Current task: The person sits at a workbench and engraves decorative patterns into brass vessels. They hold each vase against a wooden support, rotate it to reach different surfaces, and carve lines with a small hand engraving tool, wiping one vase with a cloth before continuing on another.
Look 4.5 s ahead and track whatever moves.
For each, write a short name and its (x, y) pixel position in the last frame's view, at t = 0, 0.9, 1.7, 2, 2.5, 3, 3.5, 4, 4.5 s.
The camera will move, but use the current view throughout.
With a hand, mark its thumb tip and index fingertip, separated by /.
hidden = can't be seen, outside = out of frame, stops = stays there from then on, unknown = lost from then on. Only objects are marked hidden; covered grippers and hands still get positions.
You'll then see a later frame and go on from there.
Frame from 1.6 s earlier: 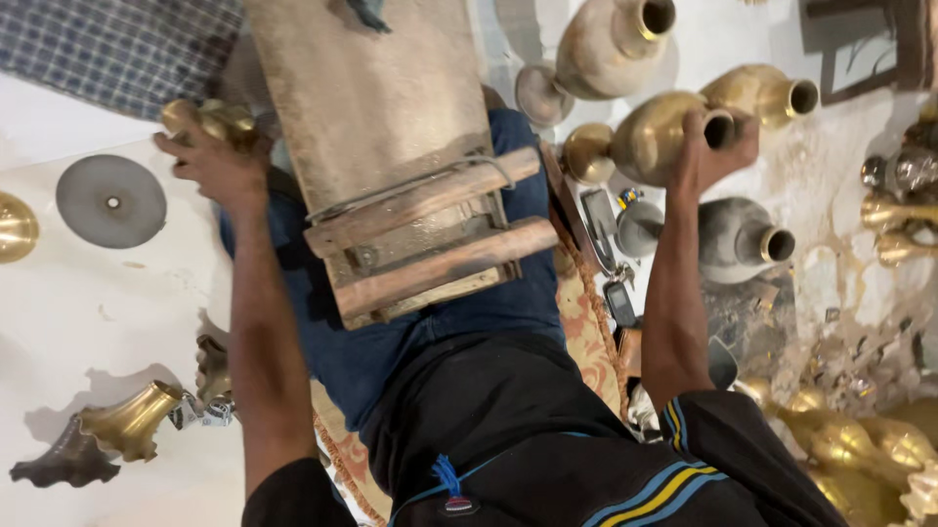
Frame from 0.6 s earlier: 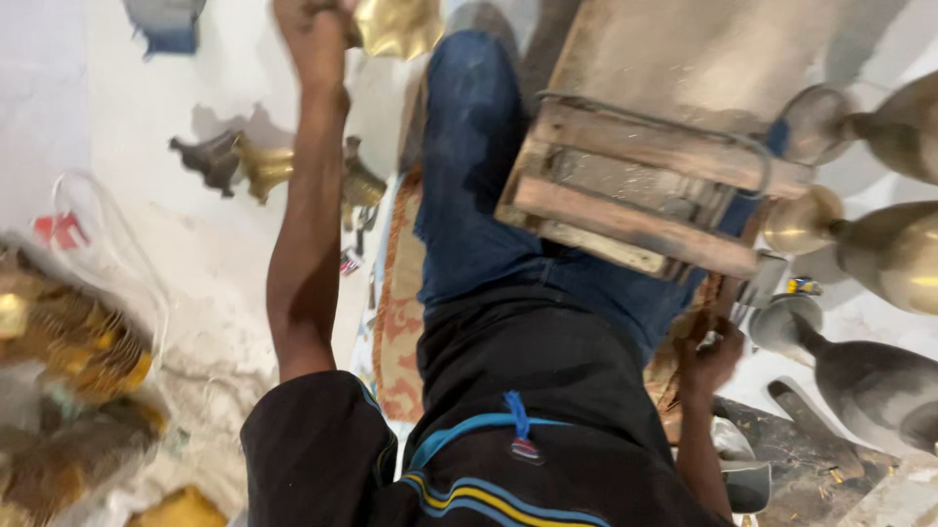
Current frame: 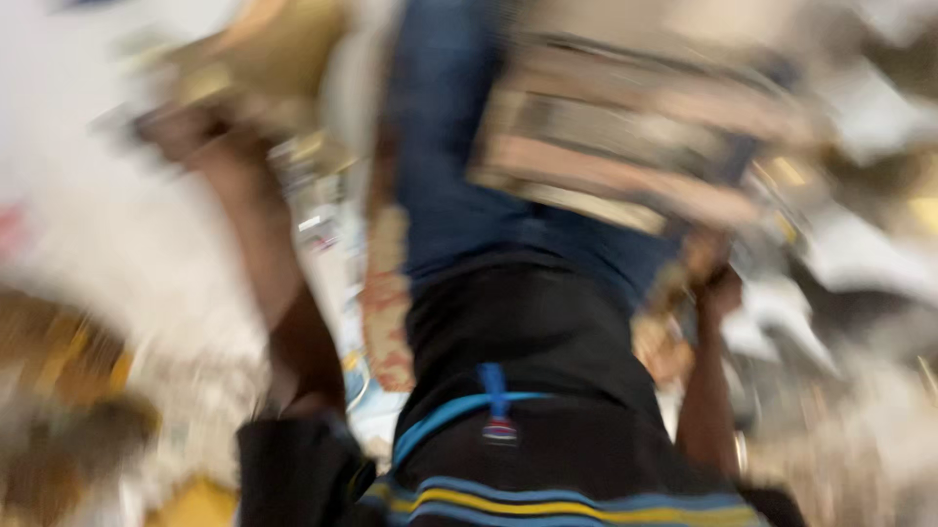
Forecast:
flared brass vase top with scalloped rim: (264, 62) (524, 115) (532, 124) (529, 123) (534, 124) (539, 121) (533, 122) stops
small pointed engraving tool: hidden (682, 186) (626, 156) (636, 154) (642, 152) (614, 152) (609, 151) (601, 152) (597, 157)
left hand: (227, 91)/(204, 73) (510, 95)/(476, 14) (454, 180)/(488, 64) (452, 171)/(482, 61) (469, 159)/(493, 58) (481, 153)/(504, 54) (503, 212)/(500, 78) (464, 197)/(505, 119) (463, 198)/(506, 124)
right hand: (701, 263)/(715, 256) (711, 192)/(684, 181) (620, 156)/(633, 146) (611, 146)/(613, 149) (614, 145)/(615, 139) (606, 156)/(622, 144) (605, 160)/(626, 149) (596, 161)/(615, 155) (593, 164)/(617, 166)

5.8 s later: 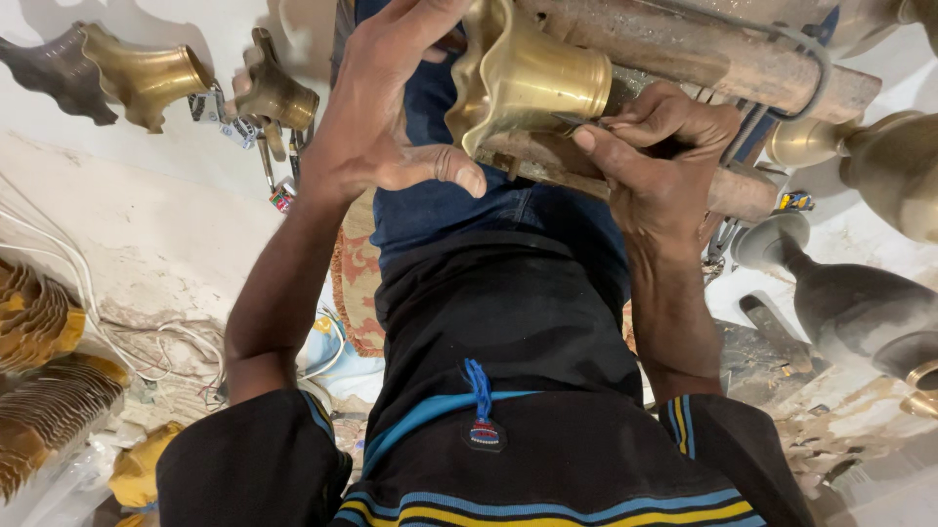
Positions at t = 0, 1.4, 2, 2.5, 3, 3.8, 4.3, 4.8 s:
small pointed engraving tool: (601, 127) (601, 115) (597, 129) (602, 115) (604, 119) (608, 117) (608, 111) (607, 108)
left hand: (480, 202)/outside (468, 203)/outside (492, 99)/outside (465, 205)/outside (491, 145)/outside (491, 99)/outside (490, 181)/outside (483, 77)/outside
right hand: (589, 139)/(622, 144) (592, 126)/(624, 135) (582, 132)/(614, 152) (593, 125)/(625, 139) (595, 124)/(627, 140) (591, 125)/(624, 142) (598, 121)/(630, 137) (596, 118)/(629, 134)

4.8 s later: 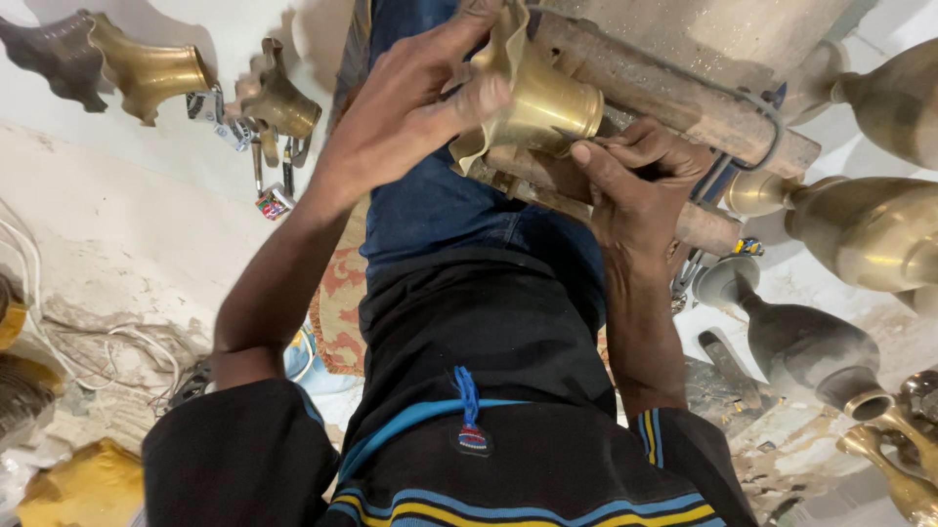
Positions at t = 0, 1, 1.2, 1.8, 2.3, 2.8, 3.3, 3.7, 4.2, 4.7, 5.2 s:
small pointed engraving tool: (595, 143) (628, 128) (635, 125) (625, 115) (639, 132) (615, 162) (602, 165) (597, 164) (597, 168) stops
left hand: (501, 103)/(513, 7) (515, 51)/outside (519, 52)/(510, 5) (524, 55)/(509, 12) (522, 55)/(507, 16) (527, 47)/(507, 8) (512, 66)/(494, 6) (498, 101)/(486, 13) (459, 191)/(501, 39) (449, 160)/(512, 28) (473, 187)/(509, 9)
right hand: (585, 151)/(613, 168) (609, 154)/(632, 157) (643, 152)/(658, 140) (641, 125)/(638, 108) (643, 148)/(633, 112) (587, 140)/(596, 138) (573, 144)/(584, 142) (566, 143)/(580, 142) (567, 140)/(580, 144) (576, 141)/(588, 146) (577, 144)/(591, 154)

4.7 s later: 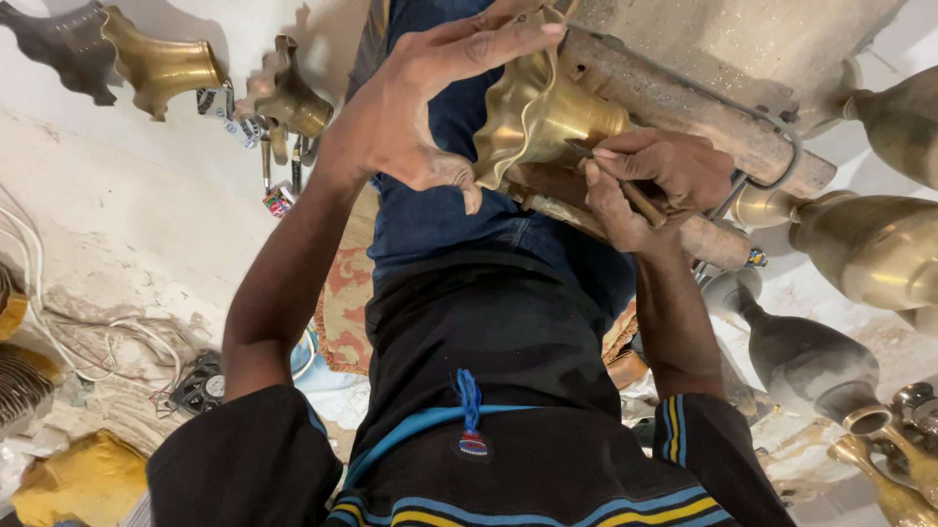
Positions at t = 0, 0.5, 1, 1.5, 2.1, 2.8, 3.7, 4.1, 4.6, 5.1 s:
left hand: (464, 169)/(537, 44) (488, 198)/(537, 27) (531, 189)/(525, 5) (474, 205)/(536, 53) (524, 182)/(536, 9) (480, 211)/(537, 52) (489, 230)/(523, 23) (502, 201)/(530, 12) (492, 158)/outside (495, 210)/(530, 16)

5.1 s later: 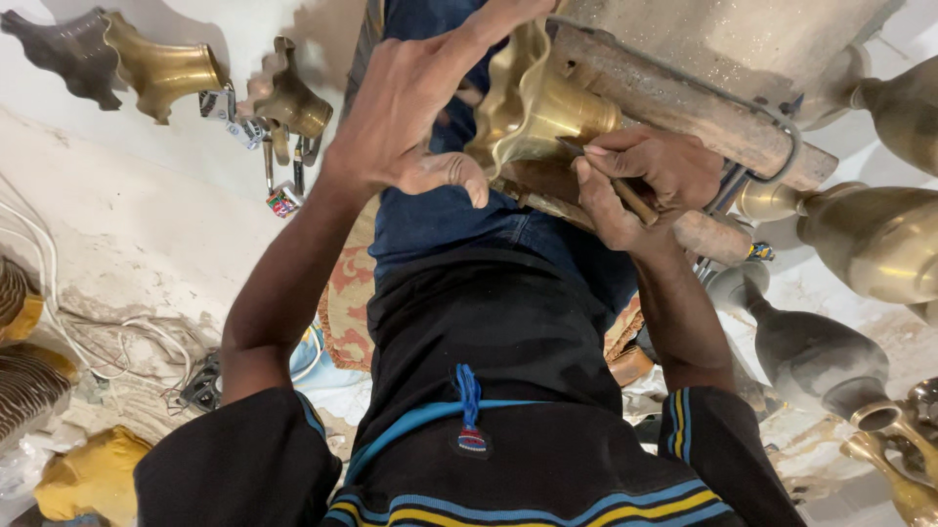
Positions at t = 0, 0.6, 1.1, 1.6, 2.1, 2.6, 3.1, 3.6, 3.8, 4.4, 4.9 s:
small pointed engraving tool: (611, 180) (615, 173) (616, 181) (646, 175) (619, 187) (613, 192) (619, 194) (618, 200) (616, 205) (626, 203) (617, 206)
left hand: (490, 207)/(521, 11) (489, 178)/outside (526, 138)/outside (557, 78)/(513, 31) (492, 195)/(494, 3) (479, 184)/(540, 53) (492, 194)/(532, 24) (504, 207)/(534, 3) (533, 181)/(529, 4) (497, 240)/(538, 27) (560, 159)/(513, 6)
right hand: (585, 155)/(600, 161) (590, 151)/(601, 154) (588, 157)/(604, 159) (616, 152)/(632, 138) (580, 149)/(605, 165) (582, 154)/(607, 170) (586, 157)/(616, 174) (589, 161)/(615, 179) (586, 164)/(605, 184) (589, 172)/(625, 187) (583, 165)/(606, 187)

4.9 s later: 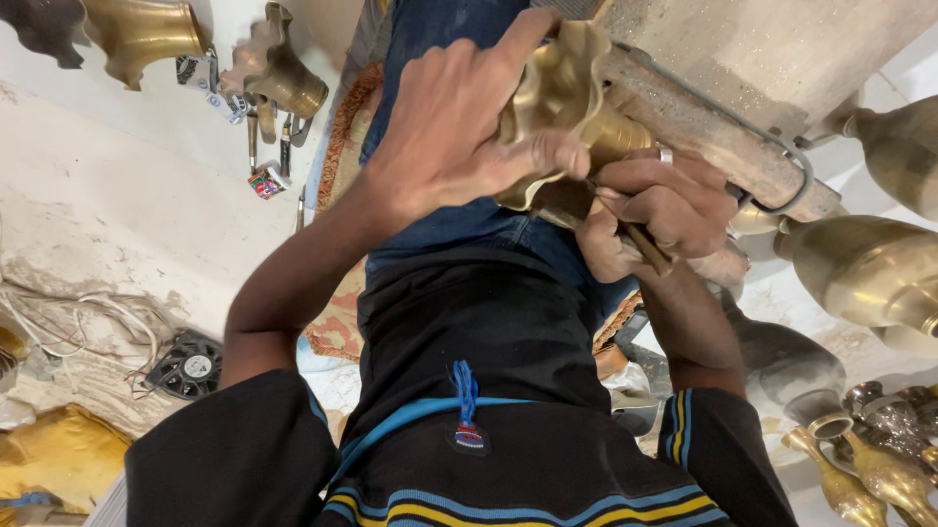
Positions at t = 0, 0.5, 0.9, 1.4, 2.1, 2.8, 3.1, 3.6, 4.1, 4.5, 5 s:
flared brass vase top with scalloped rim: (572, 120) (563, 123) (570, 118) (571, 119) (568, 113) (581, 134) (569, 149) (217, 31) outside outside outside
small pointed engraving tool: (632, 227) (634, 225) (626, 232) (632, 224) (622, 231) (701, 136) (735, 75) (674, 50) hidden hidden hidden
left hand: (582, 177)/(544, 9) (511, 252)/(577, 31) (546, 215)/(553, 10) (536, 227)/(577, 14) (585, 139)/(561, 13) (567, 184)/(546, 10) (564, 103)/outside outside outside outside (489, 69)/(454, 13)
right hand: (601, 182)/(622, 206) (604, 185)/(637, 207) (595, 185)/(619, 209) (603, 188)/(634, 206) (595, 195)/(618, 211) (722, 138)/(726, 139) (768, 97)/(758, 87) (690, 61)/(699, 53) (630, 165)/(657, 154) (801, 266)/(824, 265) outside

